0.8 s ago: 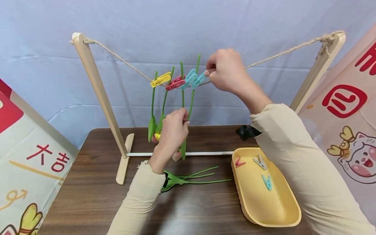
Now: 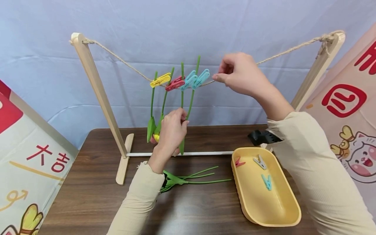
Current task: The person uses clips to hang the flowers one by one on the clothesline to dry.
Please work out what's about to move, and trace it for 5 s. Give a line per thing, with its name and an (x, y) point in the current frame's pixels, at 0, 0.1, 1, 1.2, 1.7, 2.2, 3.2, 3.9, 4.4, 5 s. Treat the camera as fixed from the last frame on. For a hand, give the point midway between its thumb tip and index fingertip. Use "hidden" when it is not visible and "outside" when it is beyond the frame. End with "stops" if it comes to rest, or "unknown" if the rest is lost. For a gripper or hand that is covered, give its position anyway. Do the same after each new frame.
red clothespin: (239, 162) (239, 162) (239, 162) (239, 162) (240, 163) (243, 157) (208, 148) (209, 147) (222, 142) (235, 142)
left hand: (192, 119) (192, 119) (188, 120) (187, 121) (185, 125) (185, 132) (209, 152) (208, 151) (194, 179) (192, 179)
right hand: (221, 80) (226, 87) (251, 149) (251, 157) (248, 165) (254, 158) (221, 147) (221, 144) (233, 142) (245, 141)

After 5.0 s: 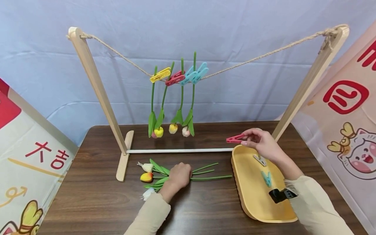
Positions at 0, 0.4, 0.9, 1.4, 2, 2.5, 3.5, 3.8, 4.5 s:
red clothespin: (236, 139) (247, 140) (249, 140) (243, 134) (225, 89) (218, 65) (212, 75) (212, 76) (210, 72)
orange-red tulip: (190, 179) (185, 163) (189, 126) (201, 111) (200, 108) (200, 108) (201, 106) stops
left hand: (192, 176) (182, 164) (189, 136) (204, 118) (204, 115) stops
right hand: (246, 139) (257, 139) (260, 139) (254, 132) (238, 86) (230, 62) (221, 70) (223, 70) (223, 67)

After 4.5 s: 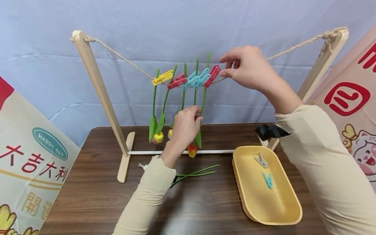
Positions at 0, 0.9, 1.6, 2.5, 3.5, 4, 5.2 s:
light blue clothespin: (269, 181) (269, 181) (269, 181) (261, 170) (215, 148) (213, 147) (231, 149)
left hand: (206, 116) (201, 118) (195, 124) (193, 134) (214, 153) (210, 151) (181, 167)
right hand: (225, 69) (258, 133) (266, 168) (266, 164) (226, 146) (224, 145) (242, 148)

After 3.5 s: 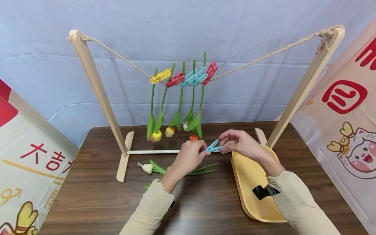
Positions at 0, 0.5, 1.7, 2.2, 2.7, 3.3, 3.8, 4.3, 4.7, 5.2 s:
light blue clothespin: (213, 147) (211, 145) (230, 148) (239, 146) (241, 145) (239, 141) (238, 108) (230, 66) (223, 72) (220, 75)
cream white tulip: (189, 174) (189, 174) (181, 174) (180, 166) (191, 134) (206, 107) (208, 103) (209, 102) (207, 103) (210, 103)
left hand: (213, 152) (209, 149) (180, 167) (176, 165) (193, 139) (209, 115) (211, 115) (211, 115) (210, 116) (213, 117)
right hand: (224, 145) (222, 144) (241, 147) (250, 145) (253, 144) (251, 139) (250, 108) (243, 63) (235, 65) (231, 67)

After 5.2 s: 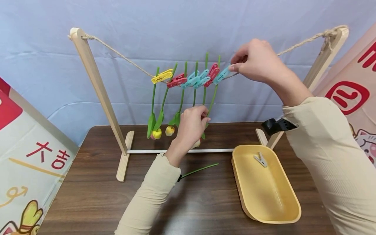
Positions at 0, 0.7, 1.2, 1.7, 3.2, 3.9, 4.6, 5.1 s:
gray clothespin: (260, 160) (260, 160) (260, 160) (261, 160) (237, 149) (212, 154) (212, 153) (233, 156)
left hand: (214, 117) (214, 127) (200, 135) (188, 145) (205, 155) (213, 157) (203, 158) (181, 177)
right hand: (234, 67) (246, 91) (255, 138) (265, 157) (245, 148) (222, 152) (225, 153) (243, 155)

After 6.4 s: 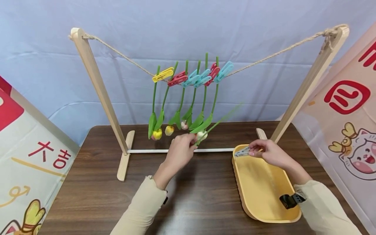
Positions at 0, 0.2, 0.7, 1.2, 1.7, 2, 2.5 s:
gray clothespin: (243, 152) (241, 147) (245, 109) (249, 61) (240, 69) (238, 72) (239, 68)
pale blue tulip: (203, 136) (214, 118) (217, 102) (219, 102) (218, 101) (221, 100) hidden
left hand: (201, 145) (210, 130) (217, 119) (219, 118) stops
right hand: (253, 151) (252, 146) (258, 110) (265, 58) (253, 60) (250, 64) unknown

